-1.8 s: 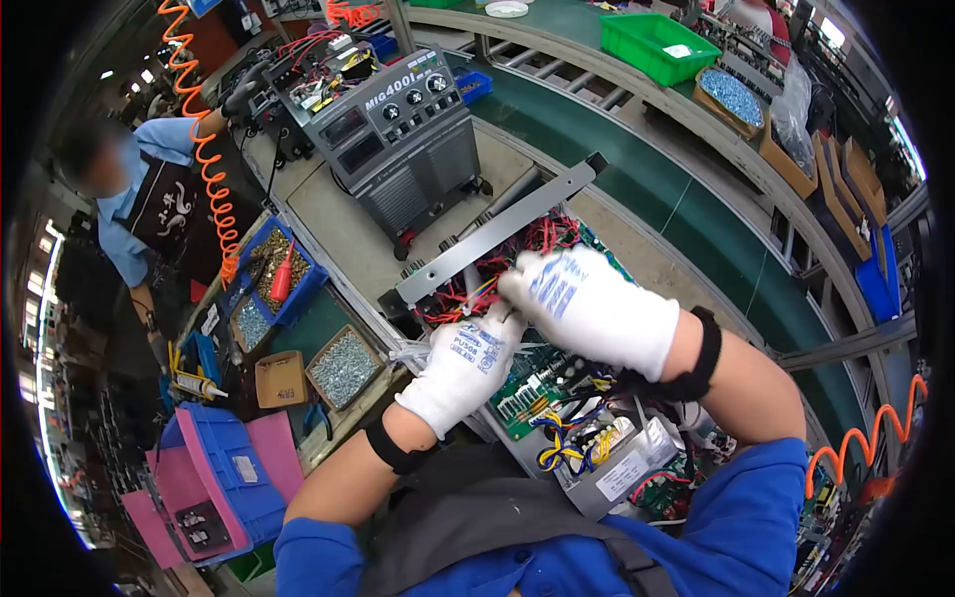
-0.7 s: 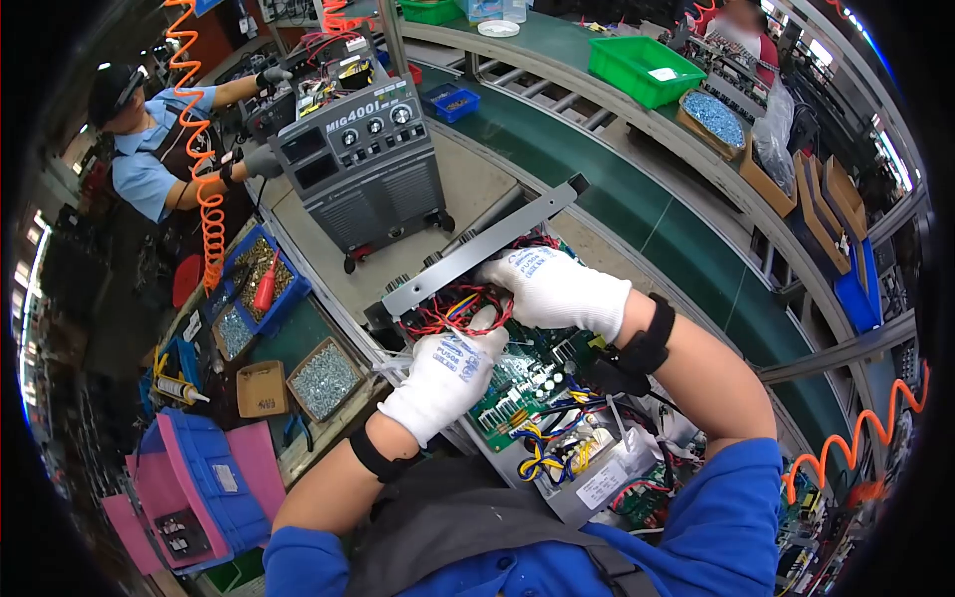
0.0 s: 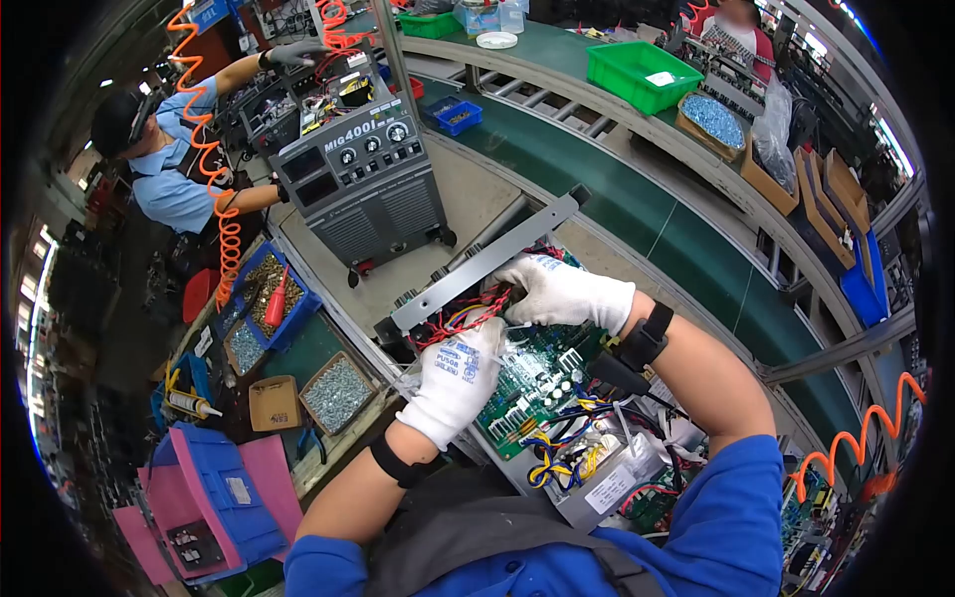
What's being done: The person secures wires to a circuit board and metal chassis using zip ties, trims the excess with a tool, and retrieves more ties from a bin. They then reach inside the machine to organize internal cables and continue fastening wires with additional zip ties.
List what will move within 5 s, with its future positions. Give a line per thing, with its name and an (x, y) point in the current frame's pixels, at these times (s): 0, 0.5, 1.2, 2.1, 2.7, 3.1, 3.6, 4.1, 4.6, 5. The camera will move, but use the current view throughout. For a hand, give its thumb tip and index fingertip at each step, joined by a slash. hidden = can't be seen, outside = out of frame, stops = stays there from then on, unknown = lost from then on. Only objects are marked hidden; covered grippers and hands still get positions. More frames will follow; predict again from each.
bunch of white zip ties: (406, 382) (430, 398) hidden hidden hidden hidden hidden hidden hidden hidden
white zip tie: (504, 331) (525, 357) (481, 325) (447, 318) (417, 288) (431, 298) (443, 307) (452, 313) (439, 293) (509, 316)
bundle of red wires: (467, 313) (476, 315) (487, 310) (471, 312) (504, 301) (523, 290) (494, 303) (489, 307) (513, 302) (469, 305)
left hand: (488, 349)/(497, 330) (524, 376)/(526, 361) (497, 323)/(506, 335) (493, 319)/(495, 342) (498, 321)/(493, 314) (503, 322)/(507, 309) (501, 329)/(500, 317) (504, 335)/(501, 317) (499, 314)/(489, 290) (495, 319)/(488, 305)
right hand: (519, 320)/(490, 301) (502, 297)/(491, 273) (512, 307)/(507, 290) (503, 291)/(491, 297) (520, 287)/(515, 280) (535, 326)/(526, 318) (521, 317)/(520, 310) (522, 323)/(517, 313) (549, 287)/(543, 298) (532, 325)/(526, 331)

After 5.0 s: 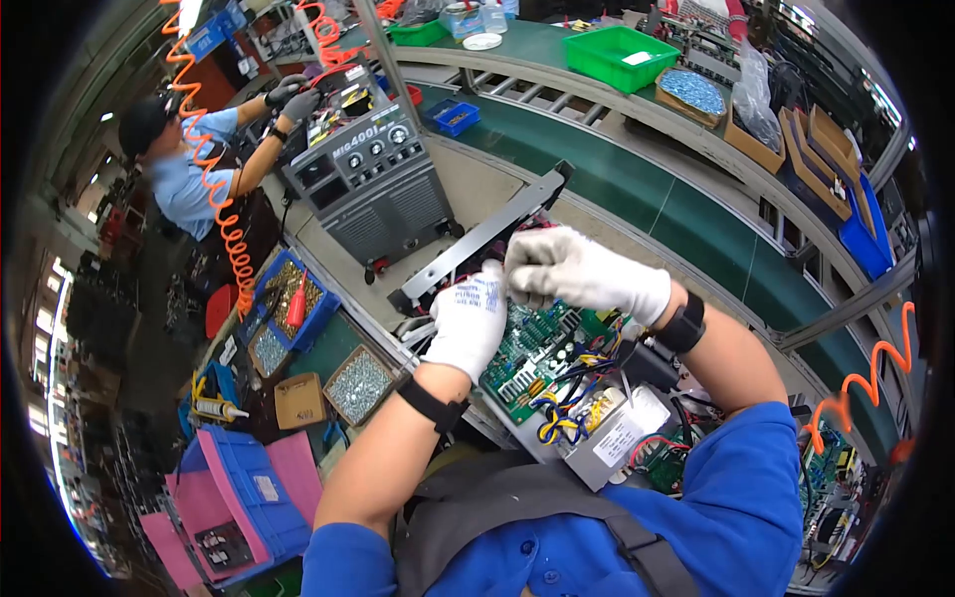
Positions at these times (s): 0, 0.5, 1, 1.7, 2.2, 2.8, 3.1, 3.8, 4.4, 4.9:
bunch of white zip ties: hidden (363, 422) (303, 395) (551, 264) (435, 311) (433, 312) (433, 314) (476, 258) (449, 300) (522, 250)
white zip tie: (500, 279) (449, 274) stops
white zip tie: hidden hidden (440, 381) (492, 293) (515, 252) (504, 266) (511, 268) (467, 251) (512, 222) (542, 231)
bundle of red wires: (466, 276) (473, 284) (473, 284) (547, 230) (517, 250) (503, 257) (508, 255) (529, 232) (543, 229) (541, 239)
left hand: (493, 290)/(486, 279) (252, 356)/(286, 316) (311, 366)/(294, 320) (543, 270)/(541, 260) (517, 311)/(518, 304) (519, 307)/(513, 300) (518, 306)/(516, 298) (532, 283)/(529, 275) (530, 271)/(531, 264) (523, 257)/(517, 250)
right hand: (515, 279)/(511, 287) (424, 465)/(427, 451) (469, 412)/(500, 405) (564, 240)/(562, 232) (557, 243)/(551, 228) (526, 255)/(515, 231) (530, 263)/(512, 236) (558, 242)/(535, 209) (554, 242)/(545, 253) (546, 227)/(548, 244)

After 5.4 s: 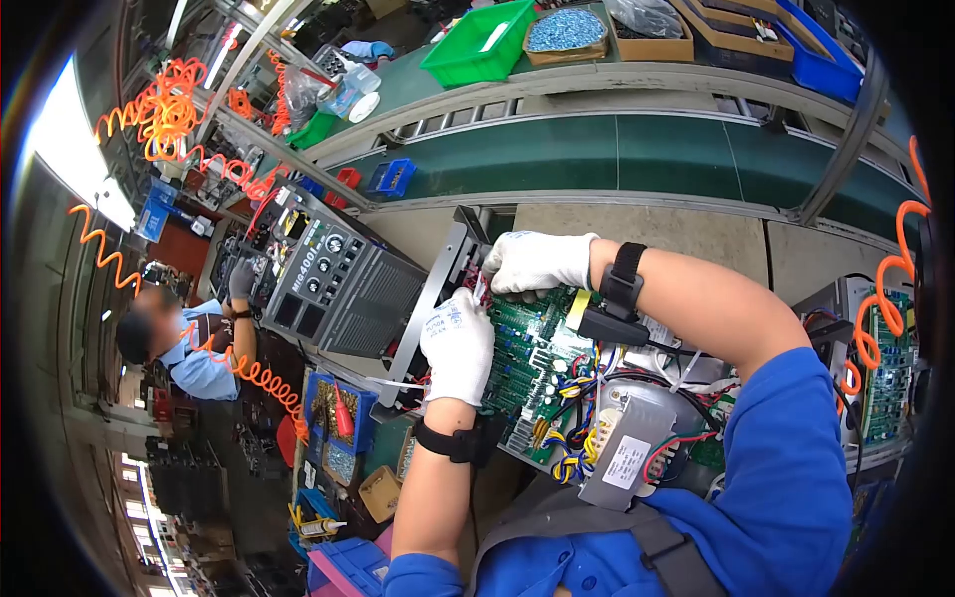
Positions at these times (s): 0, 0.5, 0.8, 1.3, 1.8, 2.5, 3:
bunch of white zip ties: (477, 294) (469, 302) (471, 309) (475, 310) (465, 312) (464, 307) hidden
left hand: (475, 305)/(469, 305) (474, 302)/(470, 297) (484, 305)/(490, 301) (484, 317)/(479, 313) (484, 310)/(489, 311) (490, 300)/(488, 301) (488, 297)/(473, 296)
right hand: (498, 287)/(495, 291) (498, 289)/(500, 284) (499, 276)/(512, 274) (499, 274)/(515, 278) (502, 290)/(509, 295) (506, 298)/(503, 295) (475, 263)/(476, 273)

